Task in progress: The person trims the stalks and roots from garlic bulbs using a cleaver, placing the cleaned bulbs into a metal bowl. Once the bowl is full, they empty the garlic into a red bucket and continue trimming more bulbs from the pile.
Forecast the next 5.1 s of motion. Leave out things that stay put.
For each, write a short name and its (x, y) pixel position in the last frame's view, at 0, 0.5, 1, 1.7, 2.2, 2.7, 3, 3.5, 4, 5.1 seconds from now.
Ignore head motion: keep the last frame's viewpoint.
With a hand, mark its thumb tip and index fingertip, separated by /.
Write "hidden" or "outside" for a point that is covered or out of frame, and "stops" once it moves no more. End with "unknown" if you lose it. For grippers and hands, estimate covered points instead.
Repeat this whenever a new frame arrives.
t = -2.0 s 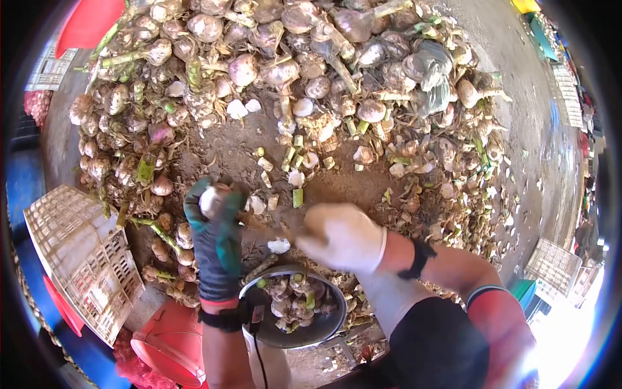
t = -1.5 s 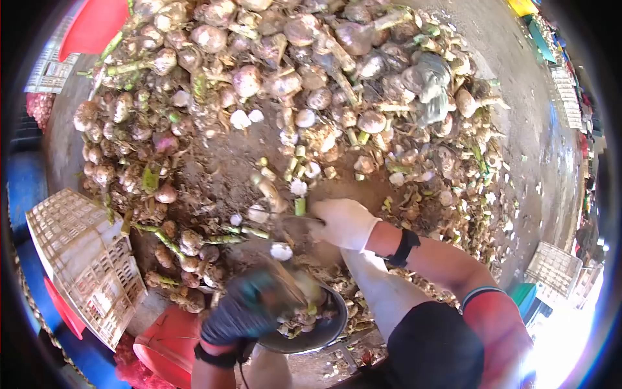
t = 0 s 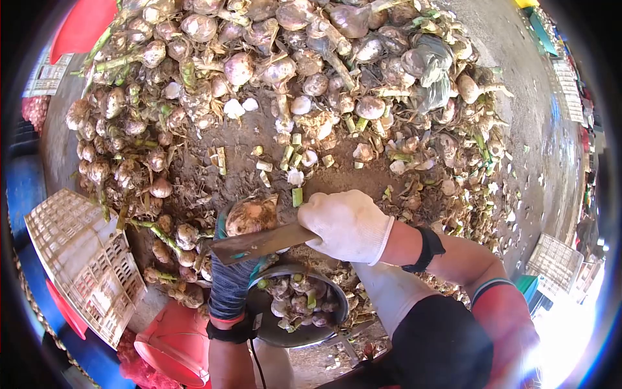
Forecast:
steel cleaver: (260, 243) (277, 246) (290, 223) (269, 225) (269, 193) (263, 216) (278, 212) (288, 200) (258, 244) (264, 260)
garlic bulb with thick stalk: (252, 219) (263, 239) (211, 207) (246, 241) (311, 325) stops
garlic bulb with green stalk: (187, 236) (187, 236) (187, 236) (187, 236) (187, 236) (198, 233) (261, 263) (255, 268) (261, 230) (249, 251)
left hand: (262, 248)/(244, 223) (277, 261)/(269, 251) (201, 247)/(203, 211) (236, 235)/(244, 220) (249, 298)/(231, 257) (211, 245)/(200, 217) (258, 253)/(256, 243) (257, 259)/(250, 229) (269, 257)/(243, 222) (261, 269)/(269, 274)
right hand: (311, 238)/(314, 223) (310, 232)/(310, 221) (302, 230)/(315, 223) (297, 222)/(305, 215) (298, 211)/(312, 209) (295, 227)/(308, 223) (302, 217)/(312, 213) (312, 215)/(325, 213) (302, 243)/(312, 232) (294, 244)/(295, 233)

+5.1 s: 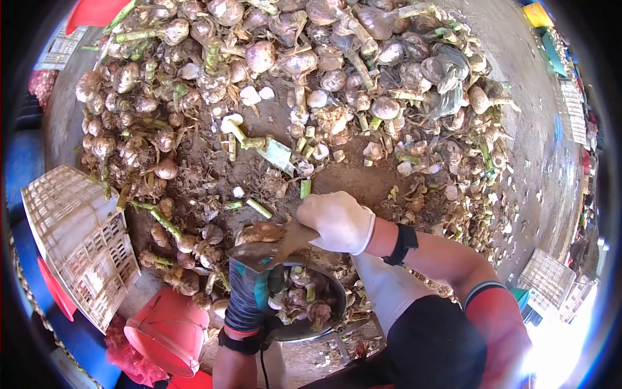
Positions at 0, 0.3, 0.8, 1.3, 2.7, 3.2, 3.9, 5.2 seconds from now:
steel cleaver: (272, 248) (280, 180) (272, 194) (177, 284) (195, 255) (208, 232) (212, 274) (201, 266)
garlic bulb with green stalk: (260, 236) (323, 341) hidden hidden hidden hidden hidden hidden
garlic bulb with green stalk: (160, 235) (160, 235) (160, 227) (147, 285) (185, 276) (237, 311) hidden hidden
small purplish garlic bulb: (213, 234) (213, 234) (213, 234) (213, 234) (213, 234) (213, 234) (222, 274) (213, 286)
left hand: (271, 256)/(277, 262) (320, 360)/(333, 311) (183, 230)/(164, 209) (173, 301)/(151, 268) (159, 276)/(168, 259) (207, 272)/(192, 255) (208, 300)/(203, 267) (184, 299)/(197, 278)
right hand: (304, 234)/(305, 222) (301, 191)/(314, 191) (294, 209)/(307, 207) (201, 286)/(213, 276) (216, 261)/(227, 256) (227, 247)/(241, 242) (240, 270)/(242, 261) (223, 273)/(231, 265)

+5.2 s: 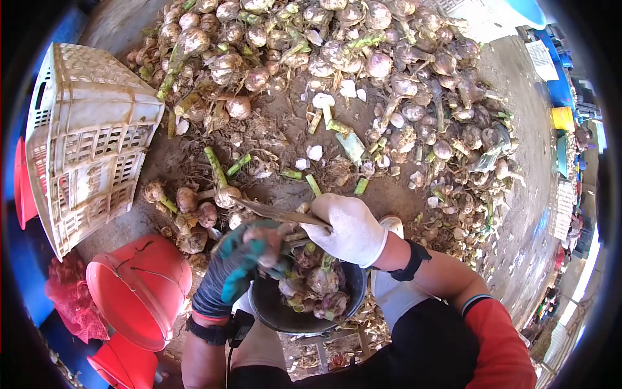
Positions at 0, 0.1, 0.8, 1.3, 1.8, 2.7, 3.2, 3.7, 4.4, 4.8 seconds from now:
steel cleaver: (277, 213) (286, 217) (309, 185) (312, 200) (293, 187) (275, 255) (324, 187) (289, 213) (285, 190) (305, 166)
garlic bulb with green stalk: (227, 196) (227, 196) (229, 194) (269, 225) (268, 251) (269, 237) (331, 322) hidden hidden hidden
garlic bulb: (241, 221) (241, 221) (241, 221) (241, 221) (241, 221) (241, 221) (241, 221) (245, 222) (286, 231) (284, 224)
left hand: (249, 244)/(262, 225) (275, 259)/(276, 235) (234, 210)/(228, 182) (258, 242)/(266, 209) (269, 252)/(263, 220) (283, 270)/(260, 229) (331, 342)/(341, 294) (253, 226)/(255, 209) (277, 247)/(254, 211) (296, 256)/(252, 202)
right hand: (307, 227)/(318, 221) (307, 225)/(316, 218) (328, 205)/(340, 209) (326, 205)/(337, 206) (316, 206)/(326, 208) (310, 251)/(314, 236) (329, 191)/(342, 192) (316, 226)/(329, 223) (302, 222)/(309, 221) (303, 215)/(302, 221)

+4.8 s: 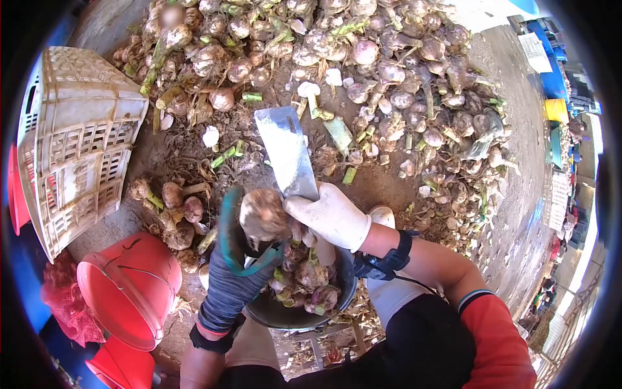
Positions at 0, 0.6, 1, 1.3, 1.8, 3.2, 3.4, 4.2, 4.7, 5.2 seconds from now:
steel cleaver: (287, 154) (247, 250) (258, 249) (306, 176) (284, 212) (291, 176) (258, 171) (252, 251) (258, 254) (290, 184)
garlic bulb: (263, 214) (250, 226) (251, 231) (319, 318) hidden hidden hidden hidden hidden hidden
large garlic bulb: (235, 247) (235, 247) (235, 247) (235, 247) (246, 243) (250, 270) (261, 229) (247, 233) (244, 243) (300, 284)
left hand: (279, 248)/(231, 192) (261, 257)/(249, 230) (265, 252)/(263, 247) (329, 361)/(342, 292) (249, 252)/(248, 225) (247, 254)/(244, 228) (264, 250)/(245, 203) (263, 264)/(241, 224) (254, 269)/(254, 251) (279, 303)/(272, 265)
right hand: (285, 204)/(285, 212) (292, 245)/(297, 232) (293, 241)/(298, 228) (317, 187)/(327, 186) (301, 219)/(314, 219) (308, 199)/(318, 197) (275, 211)/(282, 211) (294, 250)/(295, 233) (287, 237)/(291, 224) (305, 192)/(315, 193)

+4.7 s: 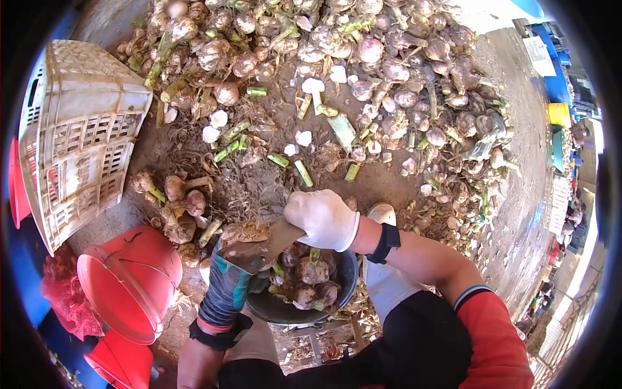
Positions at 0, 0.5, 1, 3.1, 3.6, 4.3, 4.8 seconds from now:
steel cleaver: (260, 248) (293, 179) (257, 229) (259, 258) (263, 260) (296, 202) (250, 239)
large garlic bulb: (247, 236) (301, 279) hidden hidden hidden hidden hidden
small brown garlic bulb: (190, 255) (190, 255) (195, 250) (247, 238) (251, 247) hidden hidden
purple garlic bulb: (194, 202) (194, 202) (194, 202) (194, 202) (194, 202) (188, 202) (240, 221)
left hand: (256, 263)/(256, 245) (280, 297)/(274, 259) (211, 250)/(192, 234) (264, 267)/(241, 233) (274, 279)/(261, 250) (195, 215)/(189, 193) (258, 248)/(233, 205)
right hand: (289, 232)/(294, 219) (309, 187)/(318, 189) (290, 232)/(302, 227) (291, 246)/(294, 232) (303, 229)/(303, 219) (304, 207)/(314, 207) (287, 239)/(295, 226)

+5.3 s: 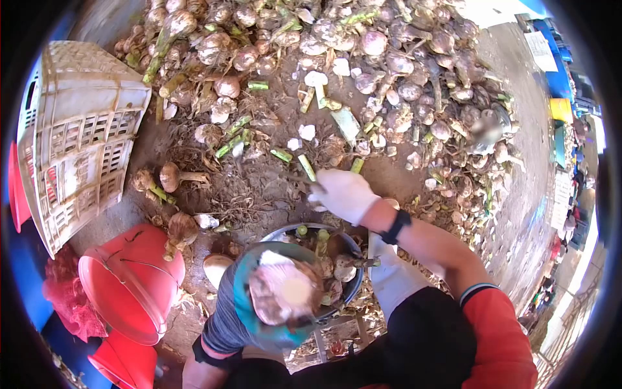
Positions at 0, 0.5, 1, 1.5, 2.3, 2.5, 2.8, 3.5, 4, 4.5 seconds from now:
steel cleaver: (296, 187) (251, 260) (286, 194) (275, 185) (244, 246) (249, 250) (242, 227) (296, 155) (295, 141) (278, 191)
purple garlic bulb: (284, 290) (206, 206) (257, 268) (267, 295) (267, 295) (267, 295) (267, 295) (267, 295) (267, 295) hidden
large garlic bulb: (182, 228) (182, 228) (182, 228) (180, 227) (245, 221) (242, 225) (238, 214) (276, 261) (266, 210) (258, 275)
left hand: (273, 282)/(266, 240) (189, 218)/(196, 187) (271, 288)/(286, 257) (177, 244)/(168, 223) (259, 255)/(217, 213) (258, 253)/(223, 212) (259, 235)/(238, 218) (251, 271)/(264, 225) (265, 239)/(242, 204) (273, 283)/(256, 237)
right hand: (313, 191)/(324, 190) (285, 261)/(291, 252) (299, 204)/(311, 203) (303, 206)/(317, 204) (290, 246)/(293, 230) (293, 243)/(293, 226) (283, 230)/(286, 214) (319, 175)/(328, 177) (283, 213)/(284, 199) (303, 201)/(313, 196)

